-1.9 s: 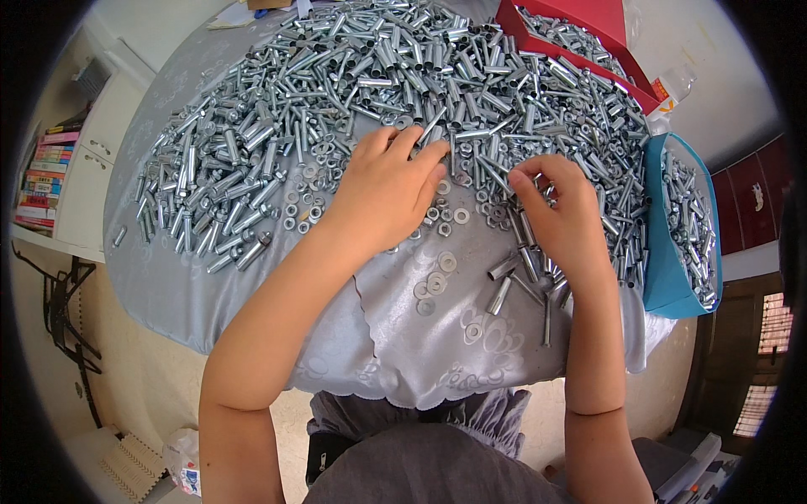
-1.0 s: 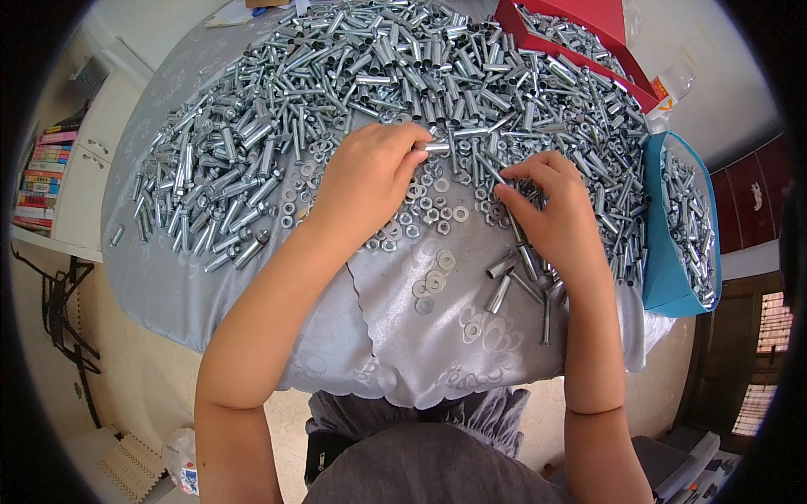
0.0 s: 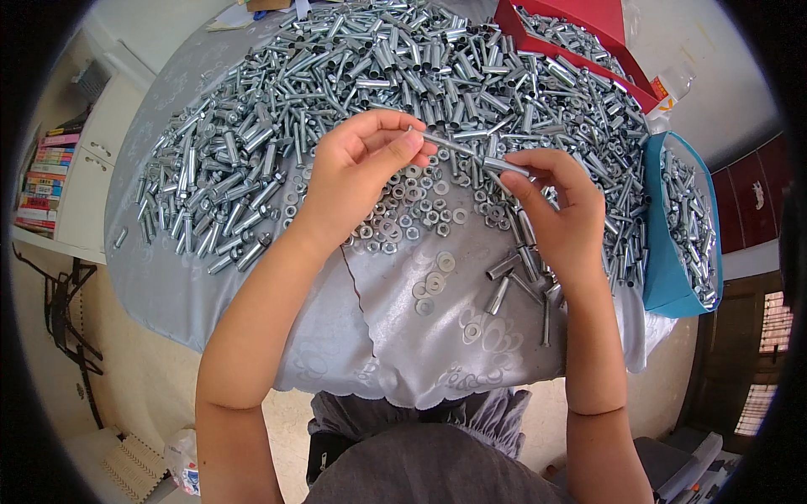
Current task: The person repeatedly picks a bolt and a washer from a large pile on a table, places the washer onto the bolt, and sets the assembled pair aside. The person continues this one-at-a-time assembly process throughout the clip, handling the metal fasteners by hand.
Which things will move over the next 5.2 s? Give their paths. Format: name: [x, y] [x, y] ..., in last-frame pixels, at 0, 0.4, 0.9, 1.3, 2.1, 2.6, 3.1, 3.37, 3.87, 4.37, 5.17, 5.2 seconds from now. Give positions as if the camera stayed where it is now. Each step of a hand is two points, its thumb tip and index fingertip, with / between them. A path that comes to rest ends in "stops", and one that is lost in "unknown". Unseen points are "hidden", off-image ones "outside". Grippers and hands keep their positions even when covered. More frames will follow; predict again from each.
silver metal anchor sleeve: [506, 166] [514, 161] [508, 166] [506, 168] [487, 189] [479, 171] [462, 200] [439, 178] [424, 163] [447, 196] [448, 186] [446, 182]
long silver threaded bolt: [445, 142] [452, 146] [454, 160] [449, 153] [492, 189] [485, 173] [464, 200] [442, 178] [428, 163] [451, 196] [451, 186] [449, 182]
flat silver washer: [459, 217] [459, 217] [459, 217] [459, 217] [459, 217] [459, 217] [459, 217] [459, 217] [461, 217] [478, 200] [467, 187] [465, 182]
left hand: [414, 137]/[423, 126] [422, 143]/[433, 133] [426, 145]/[437, 140] [420, 140]/[433, 134] [460, 204]/[463, 183] [456, 173]/[455, 171] [461, 175]/[441, 226] [425, 142]/[408, 204] [412, 129]/[393, 190] [438, 160]/[417, 221] [442, 149]/[419, 213] [440, 145]/[415, 209]
right hand: [509, 181]/[517, 162] [514, 173]/[521, 156] [511, 176]/[515, 158] [512, 177]/[511, 159] [495, 190]/[492, 173] [496, 188]/[490, 166] [476, 216]/[477, 216] [471, 219]/[478, 206] [474, 222]/[477, 205] [483, 206]/[488, 188] [484, 204]/[489, 184] [486, 203]/[492, 182]

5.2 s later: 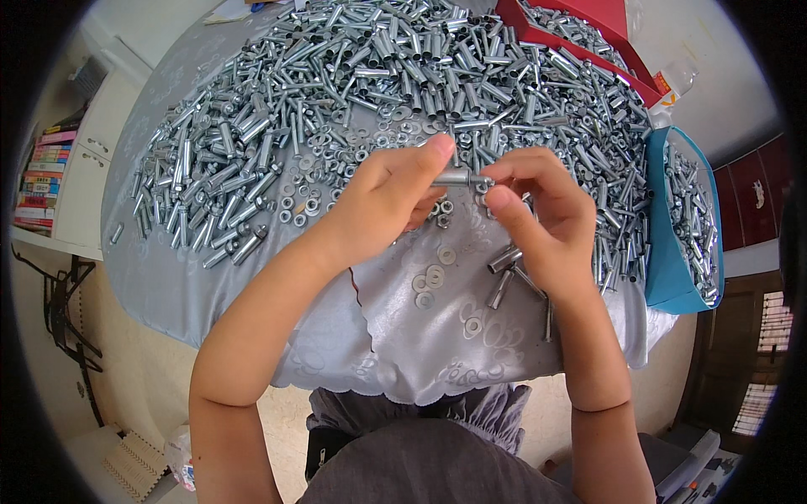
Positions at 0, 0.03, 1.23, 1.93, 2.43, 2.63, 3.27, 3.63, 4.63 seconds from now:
silver metal anchor sleeve: [450, 176] [448, 172] [318, 90] [329, 94] [391, 128] [414, 149] [408, 146] [411, 150] hidden
long silver threaded bolt: [454, 176] [452, 172] [321, 85] [332, 90] [396, 127] [418, 148] [414, 146] [415, 150] hidden
flat silver washer: [470, 178] [468, 172] [329, 73] [340, 77] [404, 123] [427, 147] [423, 146] [426, 148] hidden
small silver lock washer: hidden hidden hidden [399, 182] [442, 149] [449, 140] [435, 145] [432, 149] hidden
left hand: [445, 138]/[420, 204] [443, 134]/[417, 200] [315, 68]/[305, 126] [325, 71]/[314, 126] [386, 98]/[355, 152] [412, 114]/[376, 165] [409, 115]/[369, 166] [414, 118]/[386, 165] unknown
right hand: [488, 196]/[493, 175] [490, 195]/[496, 173] [470, 202]/[463, 181] [410, 187]/[408, 178] [447, 159]/[448, 147] [463, 143]/[465, 133] [455, 146]/[438, 131] [437, 166]/[432, 134] [451, 203]/[449, 192]

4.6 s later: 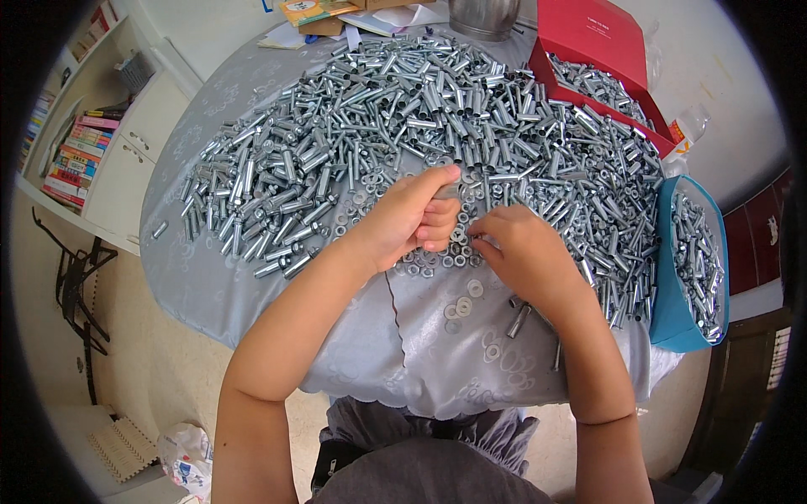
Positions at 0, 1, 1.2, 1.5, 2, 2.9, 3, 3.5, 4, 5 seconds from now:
silver metal anchor sleeve: hidden [453, 196] [459, 198] [469, 209] [476, 225] [466, 209] [467, 209] [457, 194] [463, 203] [474, 219]
long silver threaded bolt: hidden [457, 196] [462, 198] [473, 209] [479, 226] [470, 209] [470, 209] [461, 194] [467, 203] [477, 219]
flat silver washer: hidden [467, 194] [473, 196] [482, 209] [488, 230] [478, 209] [477, 206] [471, 196] [476, 204] [487, 221]
silver hex nut: [472, 237] [478, 192] [481, 194] [488, 208] [494, 232] [482, 210] [483, 210] [478, 195] [480, 203] [491, 222]
right hand: [480, 244]/[480, 234] [484, 205]/[490, 179] [485, 201]/[489, 184] [489, 200]/[494, 211] [487, 195]/[491, 231] [485, 202]/[492, 234] [487, 201]/[493, 233] [485, 204]/[488, 232] [484, 201]/[490, 234] [484, 200]/[485, 246]

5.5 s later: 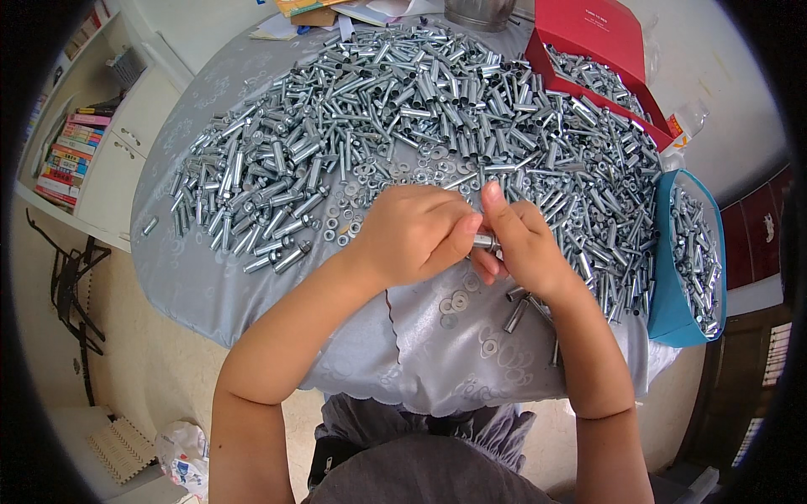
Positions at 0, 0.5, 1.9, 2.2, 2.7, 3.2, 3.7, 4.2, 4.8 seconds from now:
silver metal anchor sleeve: [482, 241] [468, 225] [459, 212] [458, 217] [314, 108] hidden hidden hidden hidden
long silver threaded bolt: [484, 242] [470, 225] [462, 212] [461, 217] [317, 106] hidden hidden hidden hidden
left hand: [473, 214]/[458, 223] [459, 207]/[437, 218] [452, 205]/[432, 211] [449, 204]/[428, 213] [296, 100]/[316, 135] [187, 147]/[202, 143] [322, 95]/[331, 102] [450, 195]/[445, 179] [446, 194]/[441, 187]
right hand: [476, 199]/[479, 256] [470, 205]/[481, 255] [475, 206]/[485, 244] [476, 200]/[482, 246] [532, 502]/outside [567, 477]/outside [550, 187]/[553, 177] [536, 197]/[540, 179] [505, 206]/[504, 186]

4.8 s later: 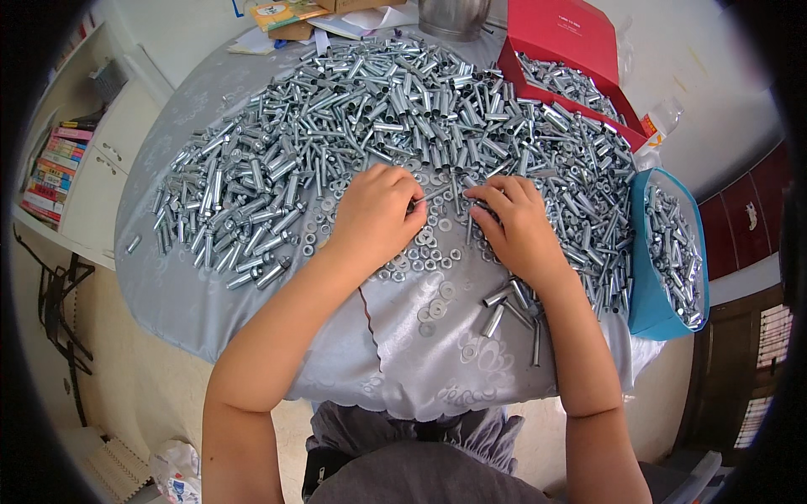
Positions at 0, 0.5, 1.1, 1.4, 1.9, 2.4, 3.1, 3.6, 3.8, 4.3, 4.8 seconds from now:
long silver threaded bolt: [430, 195] [428, 198] [425, 181] [435, 190] [461, 222] [471, 234] [467, 235] [420, 192] [402, 165] [424, 183] [439, 201]
silver metal anchor sleeve: hidden hidden hidden [483, 224] [489, 226] [486, 241] [471, 236] [415, 191] [394, 169] [415, 185] [431, 202]
left hand: [420, 205]/[414, 199] [418, 205]/[410, 198] [414, 183]/[407, 179] [418, 171]/[419, 179] [462, 227]/[461, 219] [469, 246]/[470, 233] [464, 233]/[461, 247] [405, 165]/[391, 218] [375, 143]/[367, 204] [405, 161]/[388, 212] [426, 179]/[410, 225]
right hand: [478, 214]/[477, 195] [491, 208]/[489, 199] [491, 222]/[495, 193] [483, 235]/[491, 207] [482, 240]/[485, 218] [476, 252]/[481, 230] [470, 253]/[467, 228] [496, 227]/[499, 202] [479, 242]/[474, 227] [462, 237]/[457, 214] [457, 240]/[462, 226]

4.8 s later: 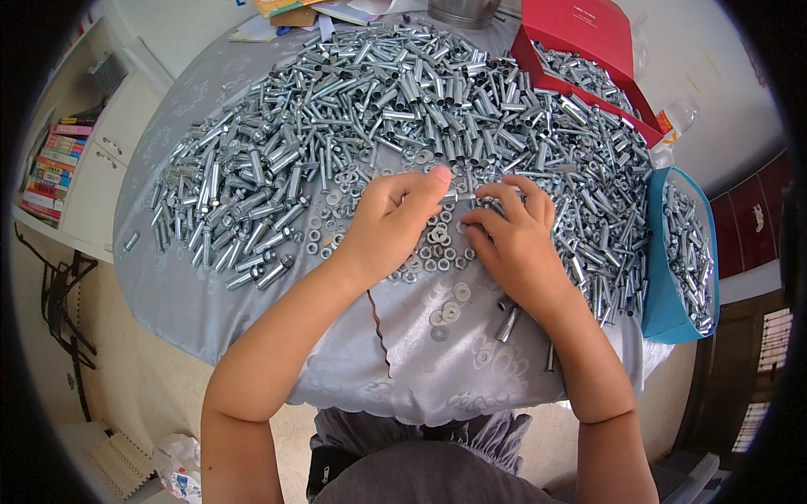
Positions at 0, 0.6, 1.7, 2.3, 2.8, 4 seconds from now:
long silver threaded bolt: [456, 197] [457, 194] [478, 222] [479, 226] [385, 147] [376, 129]
silver metal anchor sleeve: [448, 198] [447, 194] [470, 221] [469, 225] [379, 152] [371, 134]
flat silver washer: [464, 227] [475, 207] [490, 218] [482, 225] [392, 142] [383, 123]
left hand: [443, 173]/[424, 223] [442, 167]/[431, 219] [466, 190]/[445, 246] [469, 188]/[440, 244] [379, 121]/[360, 185] [370, 110]/[353, 166]
right hand: [472, 237]/[478, 223] [484, 218]/[485, 208] [501, 218]/[491, 208] [489, 240]/[492, 214] [500, 219]/[503, 208] [460, 185]/[460, 174]

